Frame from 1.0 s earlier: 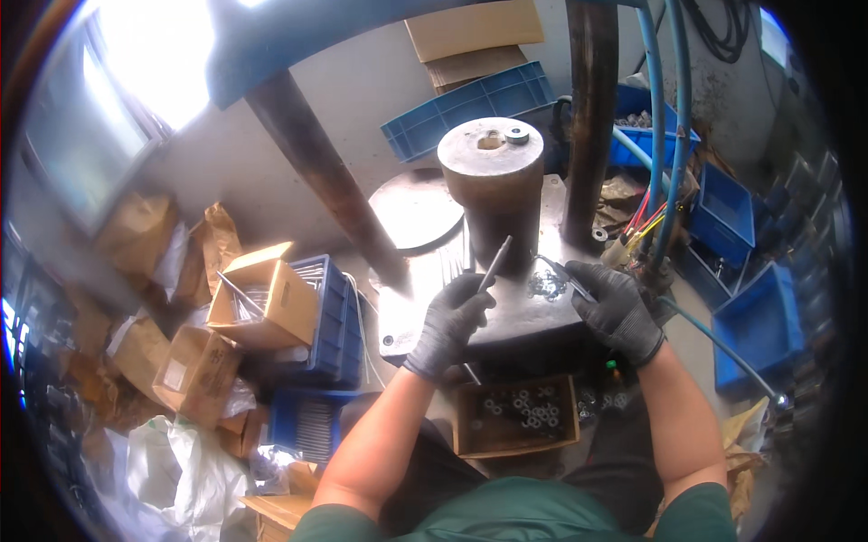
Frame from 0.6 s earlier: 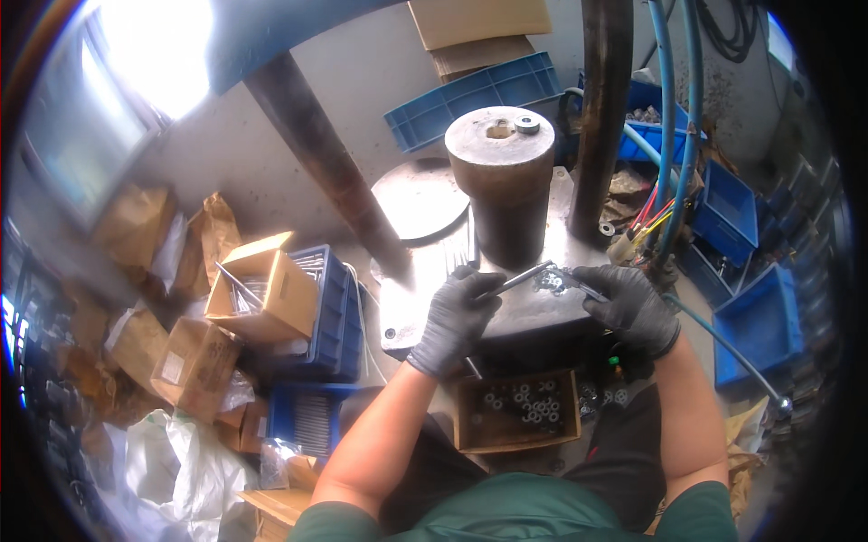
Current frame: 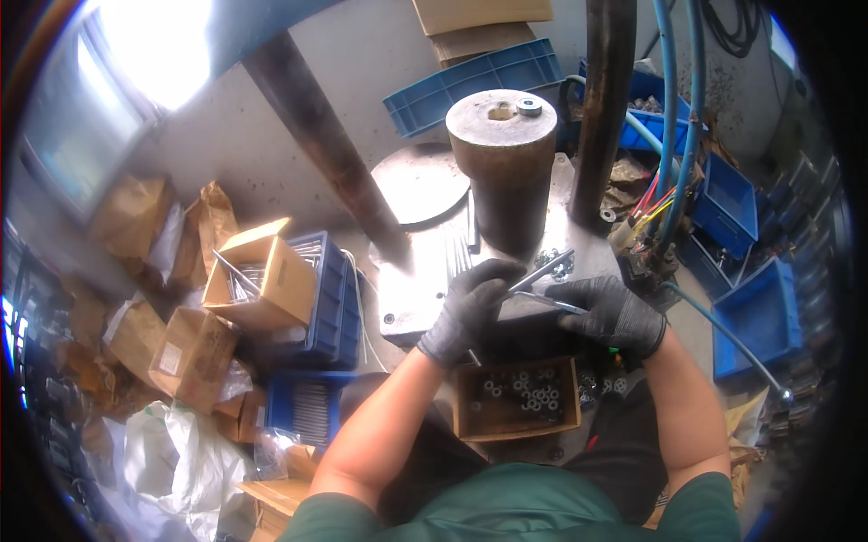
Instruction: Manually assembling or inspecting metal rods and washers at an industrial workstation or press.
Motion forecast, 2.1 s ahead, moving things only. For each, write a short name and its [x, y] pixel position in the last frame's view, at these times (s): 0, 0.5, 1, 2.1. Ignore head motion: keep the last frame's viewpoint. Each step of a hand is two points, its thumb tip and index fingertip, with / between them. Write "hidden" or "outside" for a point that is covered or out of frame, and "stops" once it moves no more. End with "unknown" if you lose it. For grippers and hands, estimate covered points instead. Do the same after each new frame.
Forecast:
steel rod: [534, 276] [532, 275] [520, 268] [487, 248]
left hand: [505, 282]/[519, 275] [503, 293]/[525, 275] [498, 284]/[518, 261] [470, 270]/[499, 240]
right hand: [565, 321]/[550, 294] [563, 325]/[545, 297] [555, 327]/[536, 298] [528, 318]/[525, 303]

